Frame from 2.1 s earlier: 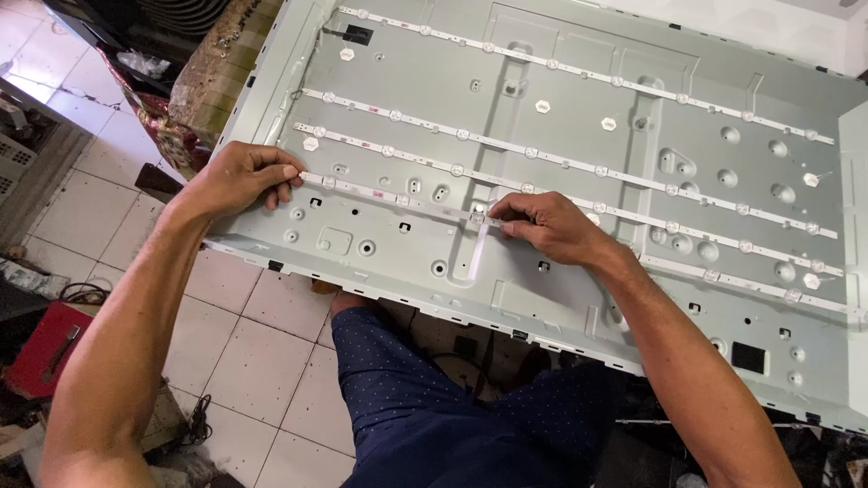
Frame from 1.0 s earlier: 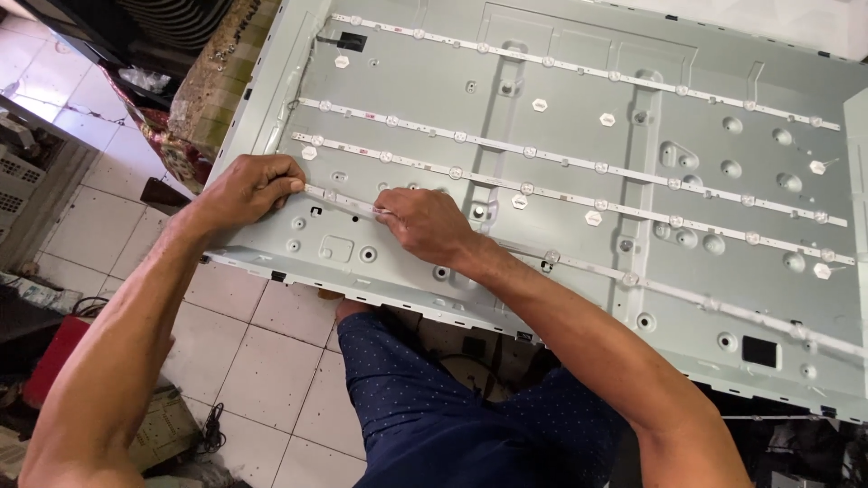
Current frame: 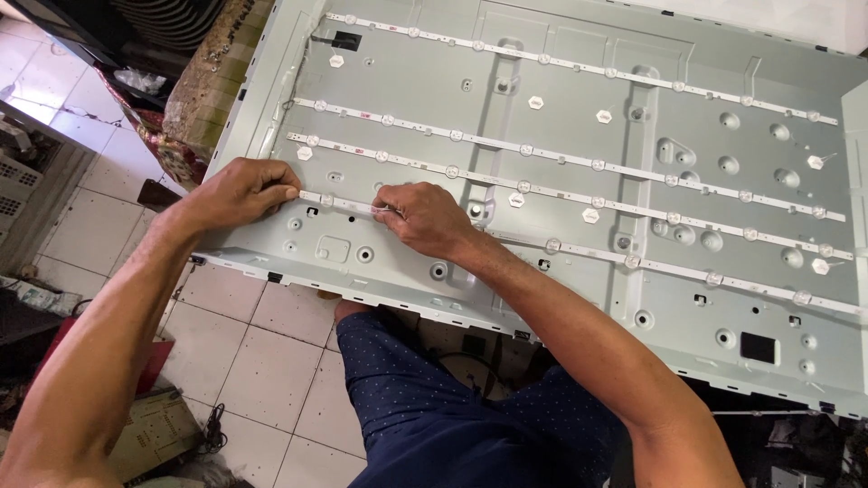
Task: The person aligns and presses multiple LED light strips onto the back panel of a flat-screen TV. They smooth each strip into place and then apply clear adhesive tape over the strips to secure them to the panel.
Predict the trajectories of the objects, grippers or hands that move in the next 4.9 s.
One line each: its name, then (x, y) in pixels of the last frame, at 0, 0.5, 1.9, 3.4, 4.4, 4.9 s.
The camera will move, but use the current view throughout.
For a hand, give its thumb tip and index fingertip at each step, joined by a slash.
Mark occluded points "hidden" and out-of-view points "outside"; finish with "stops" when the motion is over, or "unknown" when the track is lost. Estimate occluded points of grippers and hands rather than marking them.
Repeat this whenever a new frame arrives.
white LED strip with round lenses: (576, 251) (577, 259) (572, 235) (521, 176) (479, 118) (499, 111)
left hand: (297, 192)/(295, 201) (298, 187)/(296, 192) (292, 185)/(288, 191) (220, 111)/(213, 103) (180, 65)/(187, 53) (213, 53)/(242, 42)
right hand: (377, 209)/(376, 214) (379, 212)/(378, 219) (311, 178)/(307, 194) (627, 213)/(614, 194) (719, 161)/(745, 120) (732, 169)/(760, 138)

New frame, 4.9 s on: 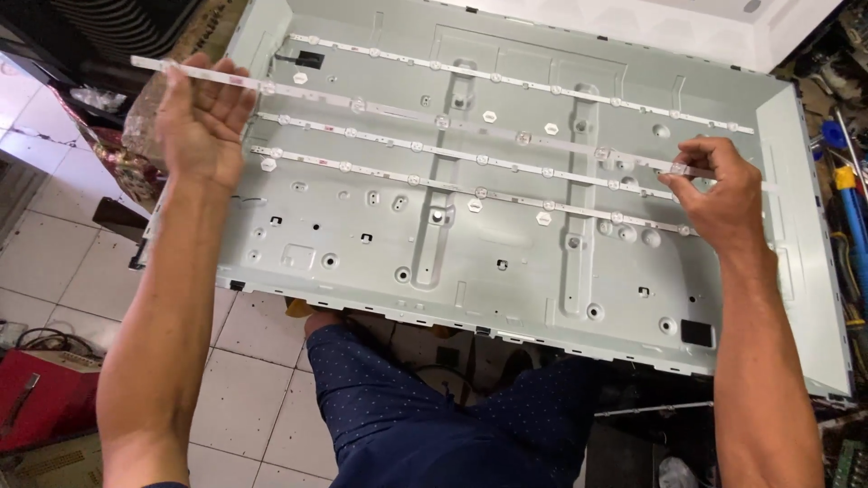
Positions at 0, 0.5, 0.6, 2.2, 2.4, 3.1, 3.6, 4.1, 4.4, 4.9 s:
white LED strip with round lenses: (454, 125) (450, 77) (478, 53) (508, 59) (501, 56) (516, 78) stops
white LED strip with round lenses: (513, 199) (513, 199) (513, 199) (513, 199) (513, 199) (508, 199) (505, 200) (509, 225) (516, 262) (511, 262)
left hand: (175, 70)/(205, 60) (315, 45)/(326, 54) (335, 26)/(345, 30) (378, 36)/(382, 39) (384, 34)/(389, 37) (419, 103)/(427, 92) (399, 178)/(408, 185) (419, 208)/(422, 209) (402, 250)/(411, 233) (245, 208)/(254, 201)
right hand: (662, 176)/(682, 148) (707, 152)/(714, 126) (749, 147)/(770, 115) (842, 455)/(843, 448) outside (635, 232)/(631, 204) (614, 223)/(612, 211) (631, 261)/(627, 244) (621, 295)/(617, 279) (610, 293)/(606, 274)

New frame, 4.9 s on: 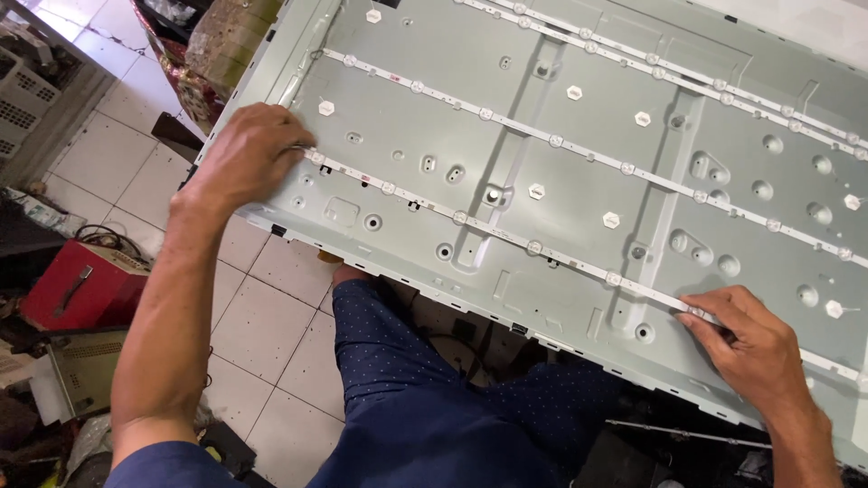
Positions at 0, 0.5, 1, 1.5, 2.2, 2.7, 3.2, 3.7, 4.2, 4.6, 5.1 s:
white LED strip with round lenses: (574, 263) (598, 270) (567, 258) (563, 256) (556, 256) (556, 255) (560, 255) (572, 252) (579, 245) stops
left hand: (304, 154)/(314, 147) (353, 189)/(364, 169) (392, 192)/(396, 187) (388, 187)/(392, 183) (381, 184)/(385, 182) (379, 184)/(384, 181) (327, 170)/(337, 154) (340, 220)/(325, 177) (290, 237)/(327, 180) (294, 236)/(326, 182) (346, 265)/(379, 196)
right hand: (681, 321)/(682, 300) (669, 306)/(670, 290) (674, 310)/(677, 294) (669, 307)/(670, 289) (663, 306)/(663, 291) (663, 306)/(662, 290) (668, 303)/(665, 290) (679, 299)/(678, 285) stops

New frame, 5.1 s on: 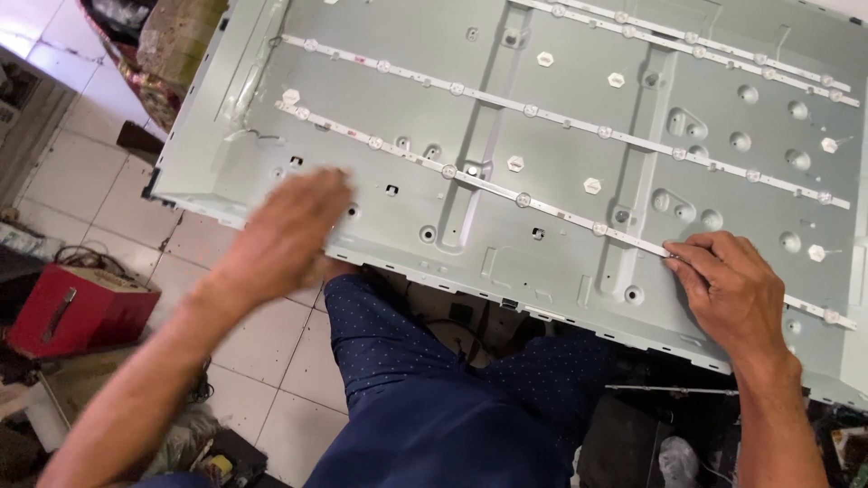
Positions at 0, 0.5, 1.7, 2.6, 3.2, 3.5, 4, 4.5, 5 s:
left hand: (329, 260)/(353, 184) (352, 235)/(395, 204) (268, 234)/(283, 151) (278, 240)/(319, 167) (359, 271)/(402, 204) (485, 323)/(516, 238) (496, 292)/(546, 251) (493, 298)/(550, 252) (491, 301)/(549, 253)
right hand: (670, 255)/(668, 244) (670, 256)/(668, 244) (672, 257)/(667, 244) (673, 259)/(668, 246) (677, 257)/(671, 245) (676, 259)/(671, 245) (678, 255)/(675, 249) (734, 364)/(770, 313) (690, 329)/(693, 285)

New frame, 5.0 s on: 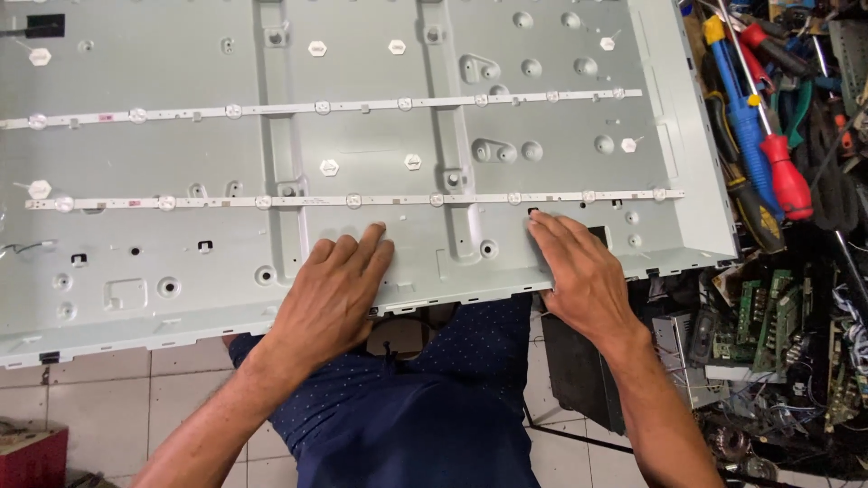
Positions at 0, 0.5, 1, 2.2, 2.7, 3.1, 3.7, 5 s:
white LED strip with round lenses: (395, 201) (395, 201) (395, 201) (395, 201) (387, 196) (373, 209) (369, 215) (379, 224)
left hand: (359, 312)/(390, 246) (357, 311)/(390, 248) (357, 314)/(391, 247) (390, 323)/(395, 241) (273, 200)/(271, 194) (270, 222)/(267, 216) (268, 229)/(269, 217) outside
right hand: (547, 261)/(530, 222) (559, 266)/(527, 223) (600, 279)/(623, 213) (639, 275)/(647, 206) (628, 191)/(621, 180) (627, 191)/(619, 182) (622, 195)/(615, 184) (466, 217)/(458, 206)

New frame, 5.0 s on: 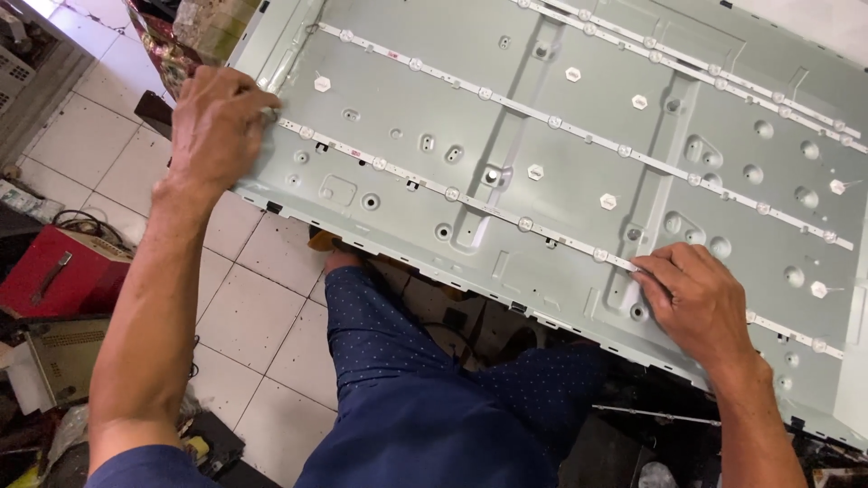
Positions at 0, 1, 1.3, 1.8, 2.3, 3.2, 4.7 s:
left hand: (266, 115)/(276, 104) (292, 129)/(290, 120) (292, 130)/(290, 120) (289, 125)/(291, 119) (283, 120)/(284, 113) (248, 96)/(248, 97) (262, 135)/(257, 132)

